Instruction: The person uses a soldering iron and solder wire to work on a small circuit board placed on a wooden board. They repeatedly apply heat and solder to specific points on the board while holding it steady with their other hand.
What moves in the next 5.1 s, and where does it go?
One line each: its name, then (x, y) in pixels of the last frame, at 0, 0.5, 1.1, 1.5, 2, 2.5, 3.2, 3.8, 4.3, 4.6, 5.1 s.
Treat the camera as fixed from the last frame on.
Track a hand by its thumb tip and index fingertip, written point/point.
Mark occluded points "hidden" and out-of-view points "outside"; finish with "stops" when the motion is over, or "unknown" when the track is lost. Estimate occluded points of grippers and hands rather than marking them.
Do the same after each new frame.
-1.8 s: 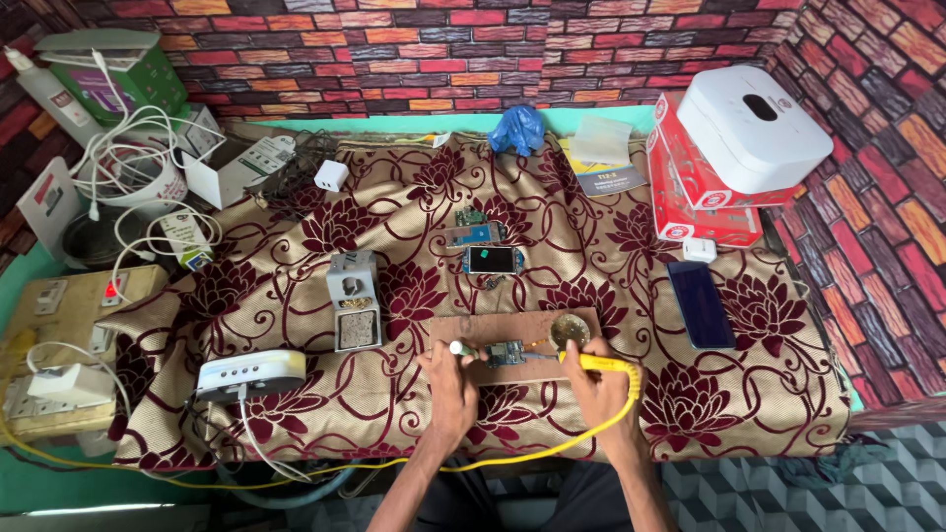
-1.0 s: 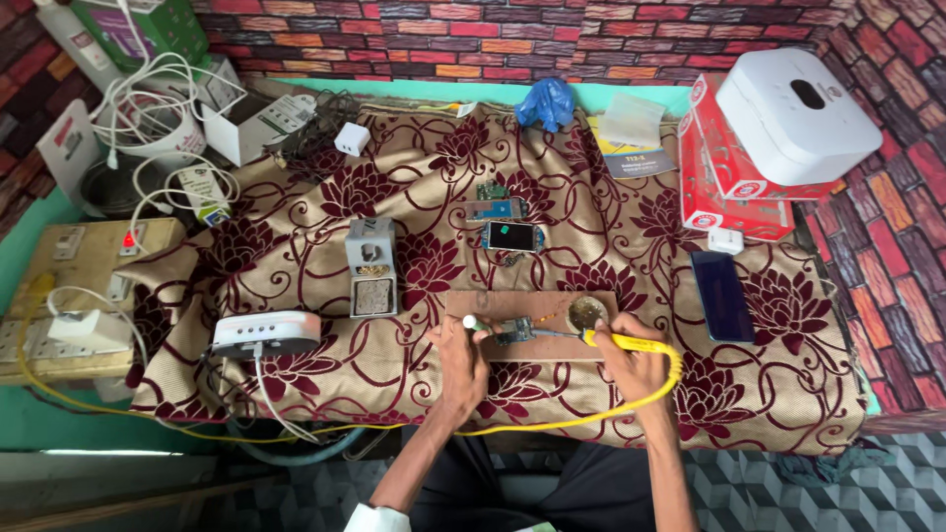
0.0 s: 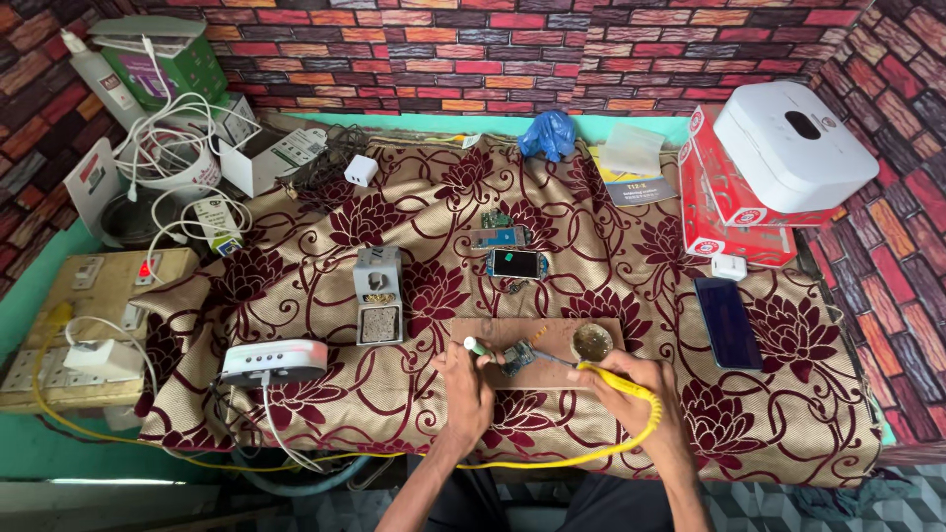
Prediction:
yellow soldering iron: (594, 371) (604, 396) (600, 401) (608, 394) (620, 396) (609, 390) (616, 389) (606, 395) (604, 394) (601, 379) (576, 333)
green screwdriver with white cap: (479, 347) (475, 355) (495, 358) stops
right hand: (581, 373)/(598, 373) (604, 389)/(605, 402) (596, 397)/(603, 407) (614, 403)/(614, 396) (615, 411)/(622, 387) (608, 400)/(623, 390) (627, 384)/(629, 395) (618, 387)/(622, 409) (614, 385)/(620, 408) (602, 367)/(610, 390) (567, 320)/(597, 340)

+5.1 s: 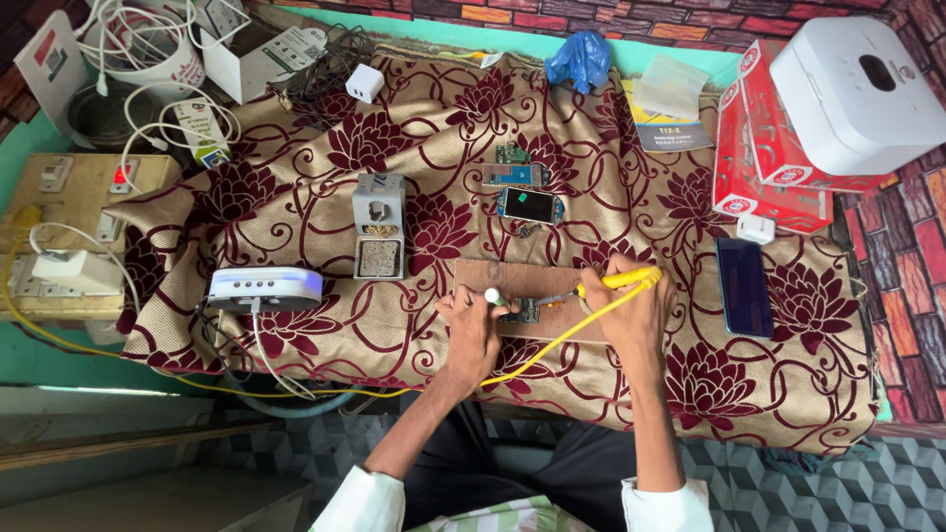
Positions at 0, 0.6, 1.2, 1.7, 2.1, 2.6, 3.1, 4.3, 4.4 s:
yellow soldering iron: (594, 287) (605, 291) (597, 302) (602, 338) (645, 343) (617, 347) (614, 349) (604, 326) (602, 320)
right hand: (586, 271)/(616, 297) (602, 279)/(624, 295) (589, 284)/(619, 304) (589, 342)/(606, 343) (646, 352)/(656, 337) (634, 352)/(628, 347) (632, 346)/(622, 351) (605, 315)/(613, 330) (599, 308)/(606, 321)

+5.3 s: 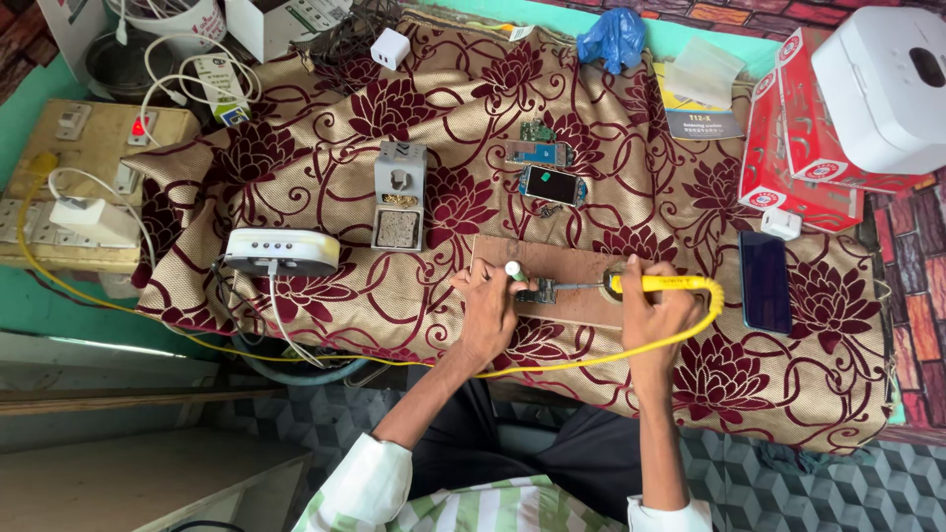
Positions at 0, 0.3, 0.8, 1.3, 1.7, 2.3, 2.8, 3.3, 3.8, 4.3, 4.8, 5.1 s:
yellow soldering iron: (627, 284) (664, 306) (690, 324) (678, 330) (706, 338) (648, 328) (635, 330) (624, 308) (627, 300) (628, 308) (617, 330) (626, 340)
right hand: (632, 266)/(633, 283) (692, 291)/(669, 305) (718, 310)/(697, 337) (704, 318)/(690, 344) (738, 336)/(717, 358) (679, 318)/(656, 339) (661, 323)/(646, 346) (631, 291)/(637, 322) (635, 293)/(640, 319) (634, 291)/(646, 316) (610, 314)/(636, 337) (619, 322)/(644, 346)

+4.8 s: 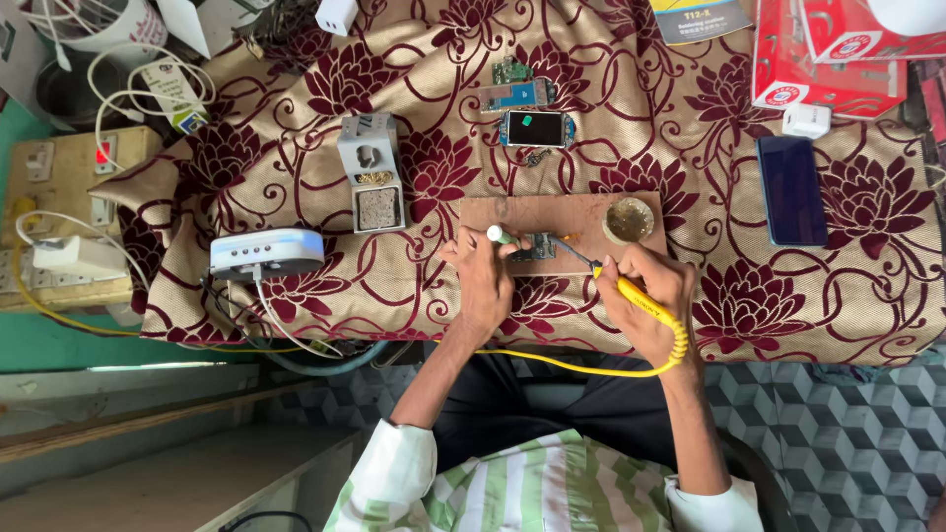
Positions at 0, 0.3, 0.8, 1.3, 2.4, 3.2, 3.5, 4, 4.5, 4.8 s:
yellow soldering iron: (612, 279) (625, 287) (630, 282) (636, 266) (649, 299) (638, 279) stops
left hand: (498, 263)/(509, 246) (499, 258)/(505, 246) (497, 257)/(508, 244) (498, 259)/(505, 240) (499, 249)/(497, 236) (503, 238)/(499, 218) (506, 236)/(502, 215) (506, 238)/(503, 239) (499, 246)/(506, 241) (497, 244)/(503, 244)
right hand: (603, 262)/(634, 284) (615, 270)/(645, 291) (626, 262)/(648, 287) (641, 250)/(649, 271) (673, 295)/(664, 302) (657, 270)/(655, 288) (658, 273)/(659, 292) (661, 271)/(656, 292) (657, 275)/(656, 287) (655, 273)/(649, 285)

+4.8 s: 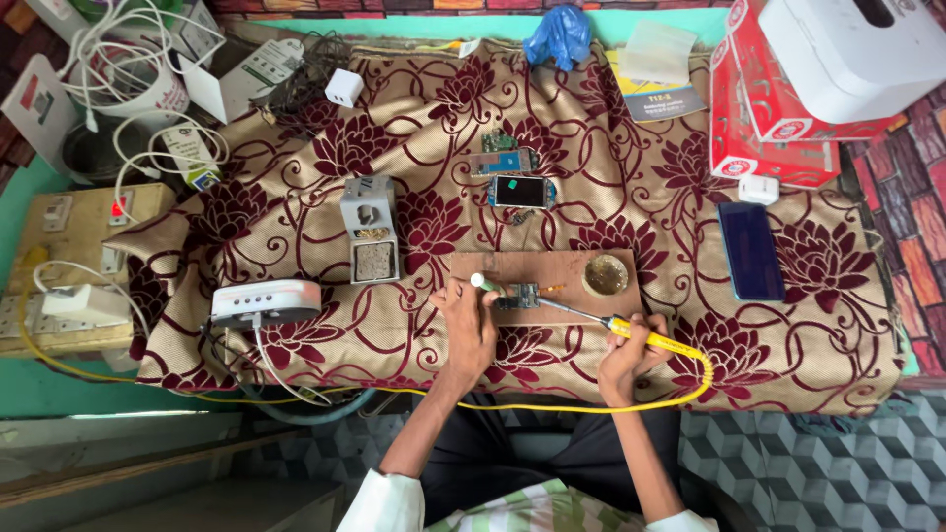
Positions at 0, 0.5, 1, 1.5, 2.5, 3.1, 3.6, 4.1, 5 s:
yellow soldering iron: (621, 327) (622, 327) (622, 333) (617, 321) (629, 325) (634, 329) (624, 333) (609, 318) (630, 301)
right hand: (637, 320)/(632, 331) (637, 322)/(635, 331) (637, 325)/(634, 334) (631, 311)/(637, 330) (660, 303)/(644, 313) (663, 321)/(659, 316) (645, 321)/(640, 335) (610, 299)/(621, 325) (641, 294)/(634, 292)

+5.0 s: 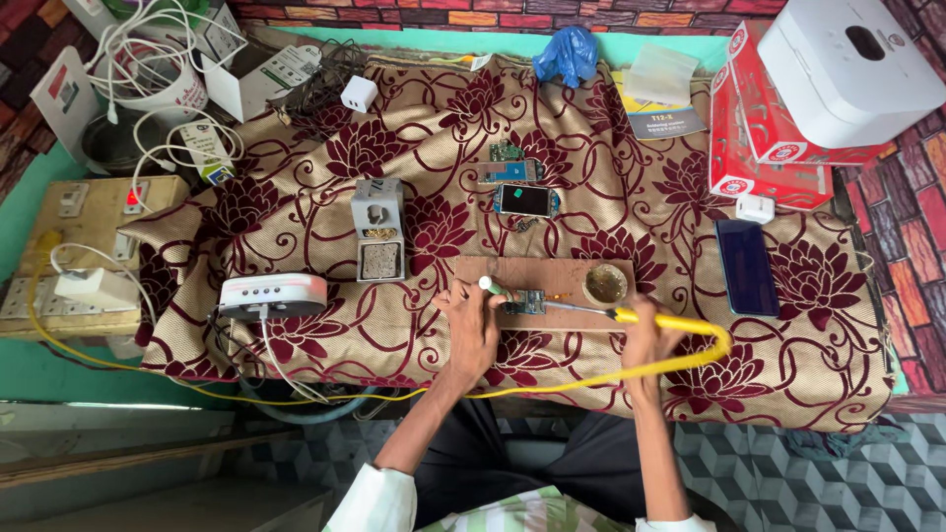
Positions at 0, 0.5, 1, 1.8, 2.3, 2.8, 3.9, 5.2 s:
yellow soldering iron: (628, 316) (636, 342) (631, 341) (630, 342) (618, 334) (619, 335) (650, 352) (616, 348)
right hand: (639, 310)/(632, 308) (654, 335)/(638, 342) (657, 331)/(638, 348) (653, 332)/(640, 340) (637, 326)/(622, 339) (636, 326)/(625, 337) (652, 365)/(664, 366) (616, 349)/(623, 341)

